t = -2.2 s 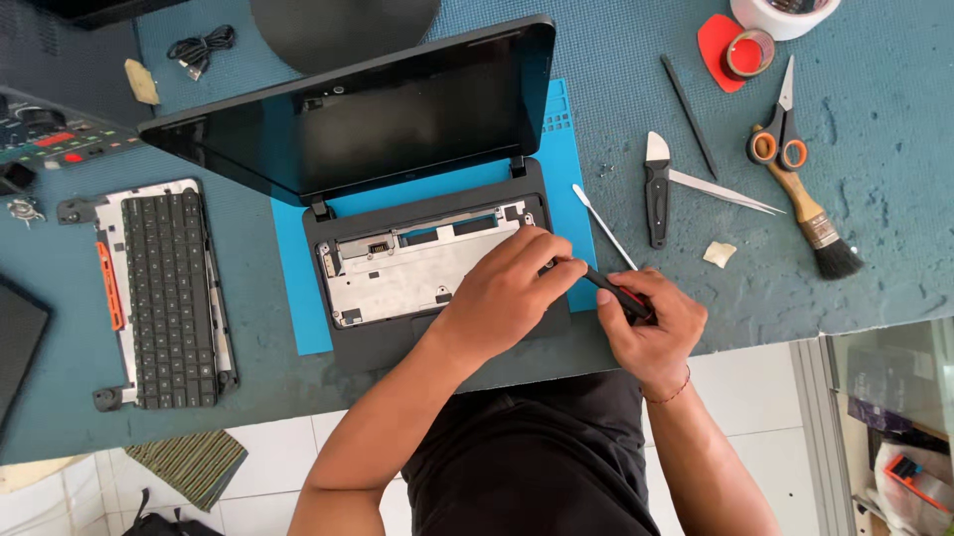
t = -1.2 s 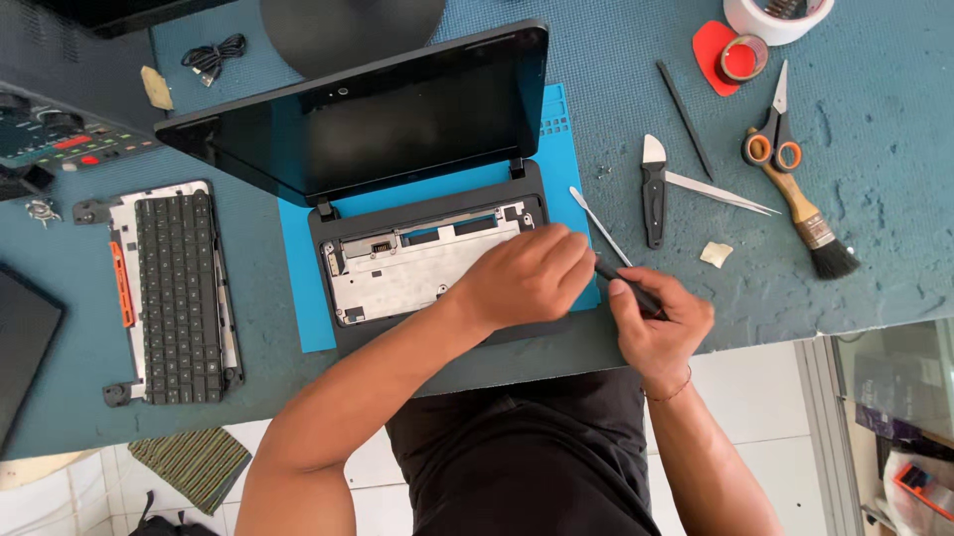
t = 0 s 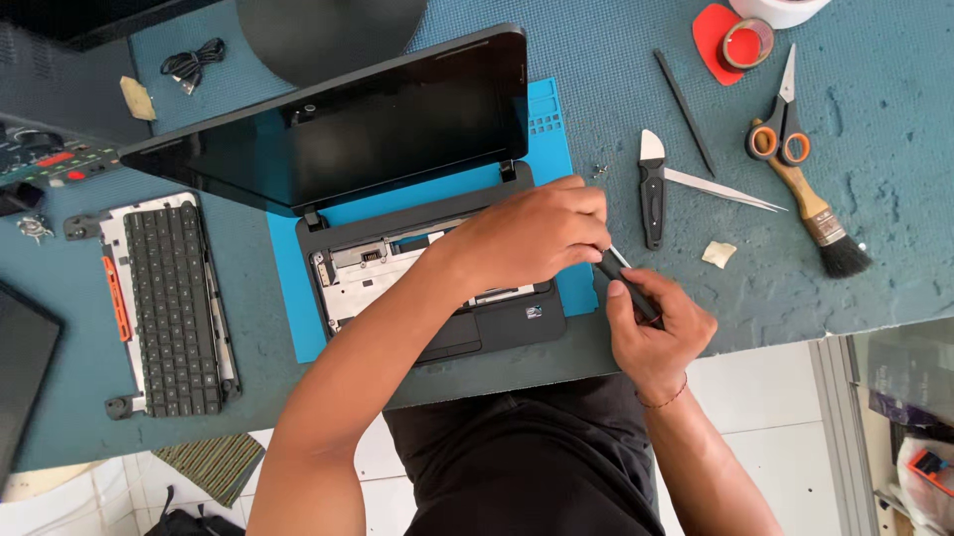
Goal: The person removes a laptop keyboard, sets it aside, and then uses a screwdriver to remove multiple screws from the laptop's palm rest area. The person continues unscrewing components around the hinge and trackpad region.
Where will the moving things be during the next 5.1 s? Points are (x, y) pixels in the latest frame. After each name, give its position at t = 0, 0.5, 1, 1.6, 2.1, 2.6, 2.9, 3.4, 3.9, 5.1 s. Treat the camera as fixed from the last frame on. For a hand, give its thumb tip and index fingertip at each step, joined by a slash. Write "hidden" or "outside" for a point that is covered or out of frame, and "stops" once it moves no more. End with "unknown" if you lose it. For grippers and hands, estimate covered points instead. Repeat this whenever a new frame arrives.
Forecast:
left hand: (603, 253)/(598, 253) (578, 255)/(559, 269) (587, 228)/(583, 245) (579, 243)/(559, 268) (570, 240)/(573, 254) (587, 163)/(578, 194) (585, 158)/(586, 179) (592, 237)/(584, 249) (560, 225)/(554, 260) (570, 239)/(561, 259)
right hand: (619, 278)/(627, 275) (602, 281)/(613, 279) (610, 279)/(619, 274) (604, 279)/(614, 276) (607, 280)/(615, 277) (620, 278)/(625, 273) (625, 274)/(632, 270) (621, 278)/(628, 273) (614, 278)/(619, 274) (602, 277)/(606, 273)

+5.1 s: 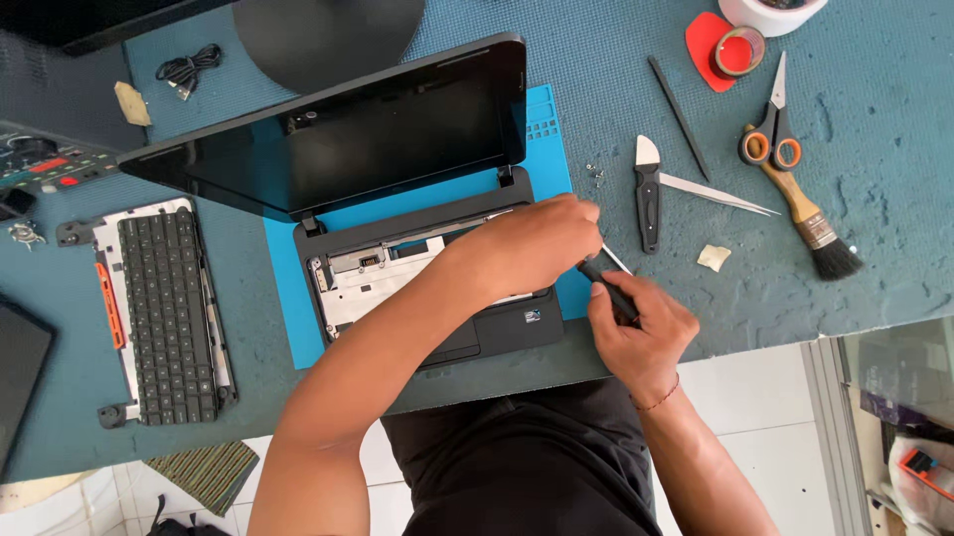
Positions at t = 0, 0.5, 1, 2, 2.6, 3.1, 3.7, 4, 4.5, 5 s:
black and red screwdriver: (608, 287) (609, 287) (608, 287) (603, 276) (602, 271) (611, 283) (627, 299) (624, 295) (572, 277) (570, 271)
left hand: (567, 243)/(559, 263) (585, 232)/(584, 246) (596, 176)/(578, 198) (287, 373)/(293, 363) (341, 349)/(314, 338) (383, 362)/(324, 342) (538, 351)/(515, 324) (555, 347)/(540, 319) stops
right hand: (600, 280)/(604, 276) (601, 279)/(606, 275) (604, 280)/(608, 276) (600, 276)/(608, 270) (597, 278)/(614, 273) (603, 283)/(637, 296) (627, 302)/(650, 295) (627, 300)/(656, 293) (565, 274)/(596, 256) (555, 276)/(591, 247)

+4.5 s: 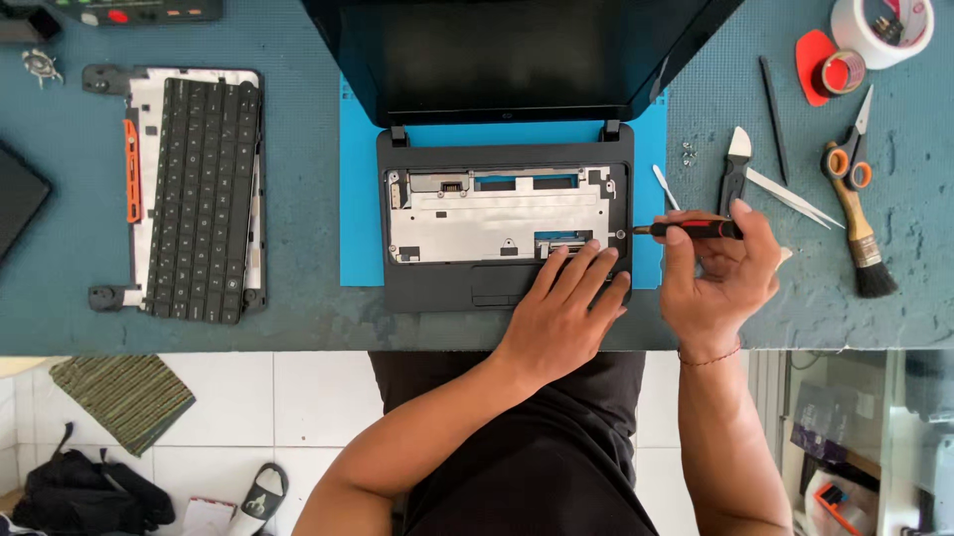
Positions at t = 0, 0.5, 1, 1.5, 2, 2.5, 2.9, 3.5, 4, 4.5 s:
black and red screwdriver: (690, 229) (680, 227) (677, 231) (673, 234) (670, 235) (667, 233) stops
right hand: (677, 228)/(732, 210) (660, 230)/(713, 205) (657, 220)/(691, 227) (654, 232)/(675, 225) (660, 241)/(663, 217) (654, 234)/(668, 229) (653, 221)/(673, 220) (650, 227)/(665, 220) (660, 233)/(670, 220) (650, 224)/(677, 219)

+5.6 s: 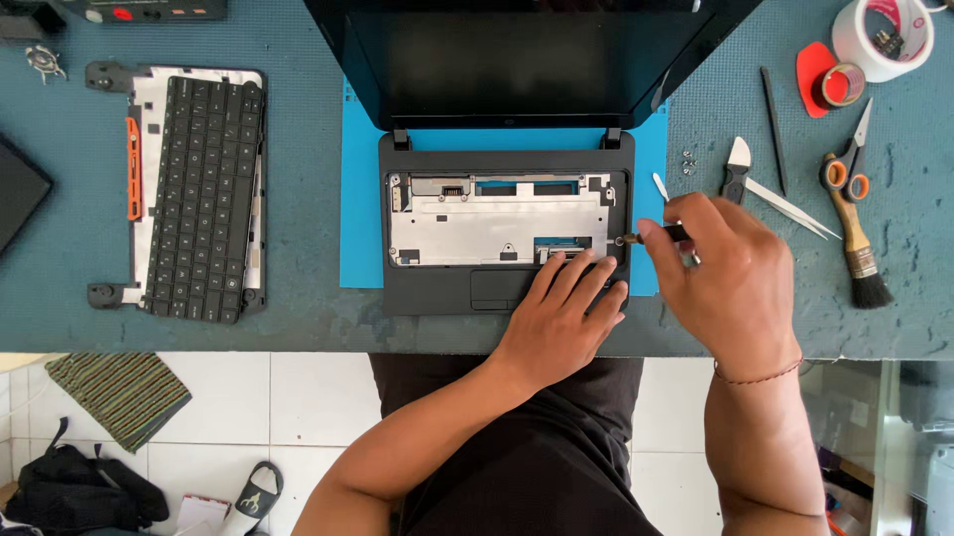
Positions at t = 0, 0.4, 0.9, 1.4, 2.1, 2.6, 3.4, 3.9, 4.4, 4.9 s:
right hand: (648, 221)/(672, 229) (644, 227)/(667, 235) (650, 227)/(669, 237) (655, 225)/(665, 229) (654, 225)/(661, 221) (647, 226)/(666, 226) (643, 226)/(663, 226) (664, 235)/(662, 218) (664, 230)/(665, 217) (651, 218)/(664, 212)

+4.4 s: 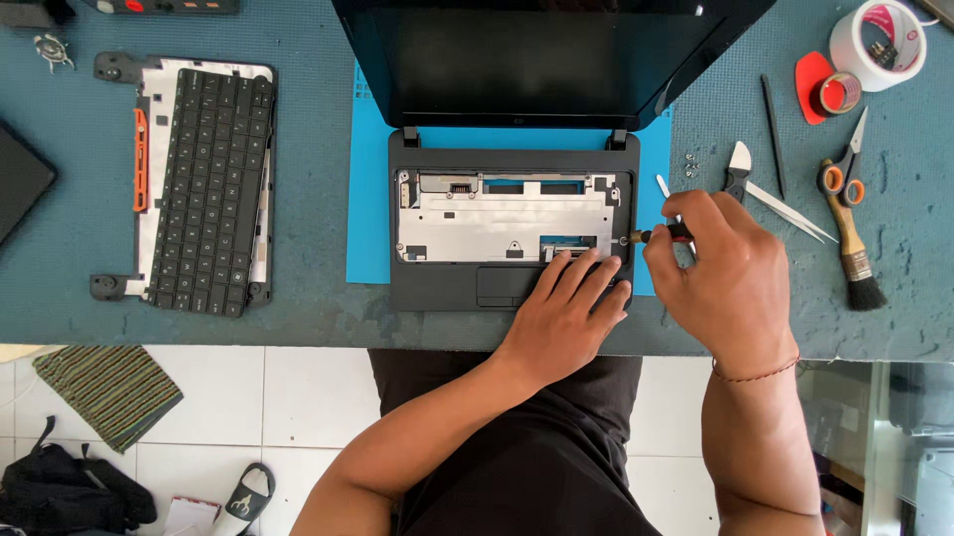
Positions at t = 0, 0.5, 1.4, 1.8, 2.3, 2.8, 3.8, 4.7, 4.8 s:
black and red screwdriver: (674, 234) (674, 231) (675, 231) (676, 231) (677, 231) (697, 250) (664, 277) (663, 263) (661, 251)
left hand: (623, 306)/(623, 287) (623, 308)/(624, 287) (623, 309)/(624, 287) (624, 309)/(625, 287) (624, 310)/(625, 288) (605, 301)/(604, 292) (604, 300)/(630, 304) (604, 283)/(614, 274) (590, 265)/(601, 255)
right hand: (669, 228)/(671, 216) (657, 217)/(670, 210) (664, 218)/(667, 213) (661, 217)/(672, 224) (661, 218)/(666, 201) (708, 226)/(736, 215) (666, 255)/(681, 258) (663, 237)/(676, 247) (662, 224)/(675, 236)

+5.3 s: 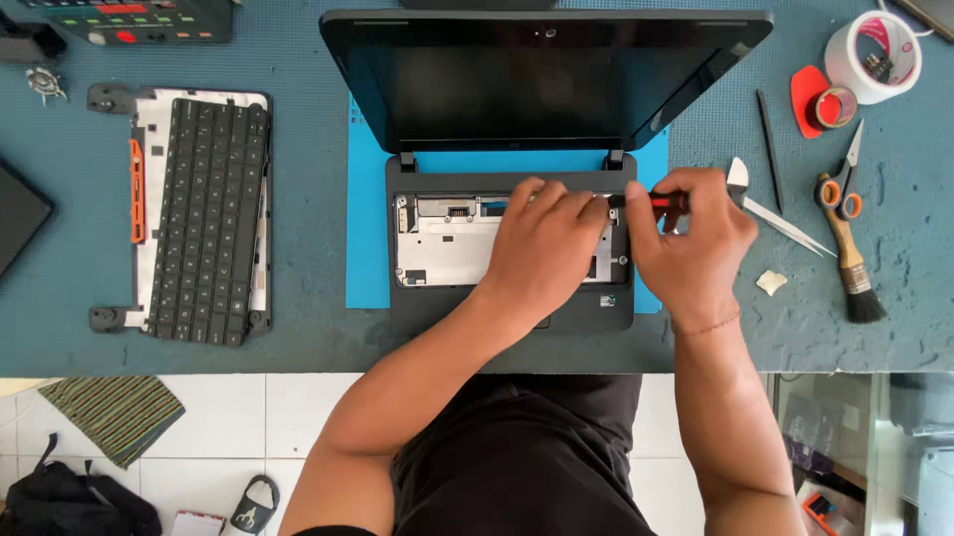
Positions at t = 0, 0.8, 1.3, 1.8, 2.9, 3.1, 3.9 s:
black and red screwdriver: (650, 201) (630, 192) stops
left hand: (591, 216)/(596, 211) (585, 250)/(577, 211) (582, 255)/(576, 212) stops
right hand: (638, 181)/(665, 197) (614, 177)/(635, 189) (614, 184)/(636, 184) (620, 178)/(647, 178) (627, 179)/(638, 174) (628, 178)/(645, 173) (624, 184)/(628, 179)

